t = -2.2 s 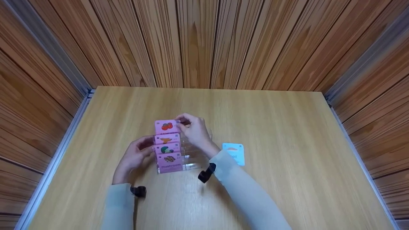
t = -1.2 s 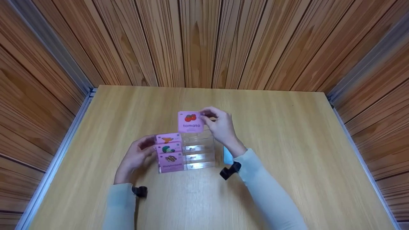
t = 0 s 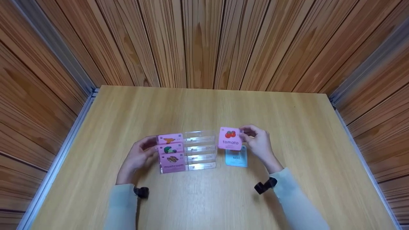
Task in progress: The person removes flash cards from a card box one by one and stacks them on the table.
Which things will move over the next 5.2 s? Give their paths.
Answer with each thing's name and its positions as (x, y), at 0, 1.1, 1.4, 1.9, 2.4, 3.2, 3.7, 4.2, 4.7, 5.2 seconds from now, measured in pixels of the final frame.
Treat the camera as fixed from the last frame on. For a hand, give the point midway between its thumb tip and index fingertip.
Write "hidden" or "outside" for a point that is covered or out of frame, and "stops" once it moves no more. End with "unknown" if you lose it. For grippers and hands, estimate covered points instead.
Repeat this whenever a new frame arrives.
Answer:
pink tomato flash card: (230, 139) (236, 153) stops
right hand: (243, 132) (248, 147) (247, 148) (246, 149) (246, 145) (225, 134) (202, 133) (186, 135) (183, 140) (184, 139)

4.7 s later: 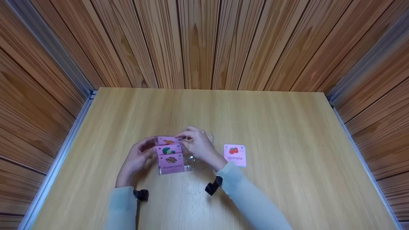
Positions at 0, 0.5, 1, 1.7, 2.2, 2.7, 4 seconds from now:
pink carrot flash card: (169, 141) (169, 141) (173, 138) (188, 138) (203, 142) (221, 143) (234, 154)
right hand: (181, 140) (182, 139) (185, 134) (200, 131) (215, 135) (233, 136) (245, 146)

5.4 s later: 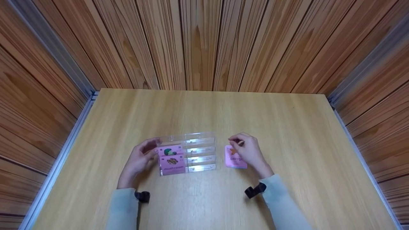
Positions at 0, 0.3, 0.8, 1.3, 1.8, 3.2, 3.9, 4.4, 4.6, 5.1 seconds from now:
pink broccoli flash card: (171, 151) (171, 151) (171, 151) (171, 151) (170, 153) (184, 146) (209, 151) (228, 151) (232, 153) (236, 155)
right hand: (233, 142) (215, 142) (196, 145) (185, 149) (183, 153) (196, 143) (222, 146) (241, 144) (245, 143) (248, 146)

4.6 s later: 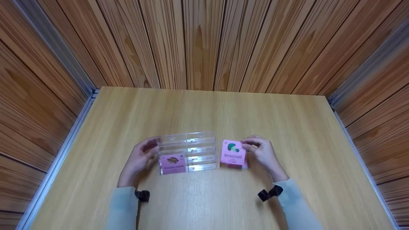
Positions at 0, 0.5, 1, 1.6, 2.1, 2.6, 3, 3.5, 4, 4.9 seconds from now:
right hand: (245, 144) (248, 146) (246, 148) (245, 148) (245, 146) (237, 144) (219, 148) (194, 155) (184, 160) (184, 160)

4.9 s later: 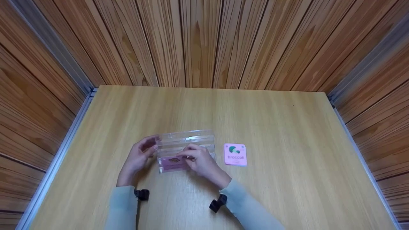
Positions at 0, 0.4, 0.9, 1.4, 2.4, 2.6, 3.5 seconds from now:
pink mushroom flash card: (173, 163) (177, 159) (186, 154) (200, 149) (233, 144) (235, 148) (235, 155)
right hand: (183, 158) (187, 155) (196, 149) (211, 142) (244, 137) (246, 140) (244, 146)

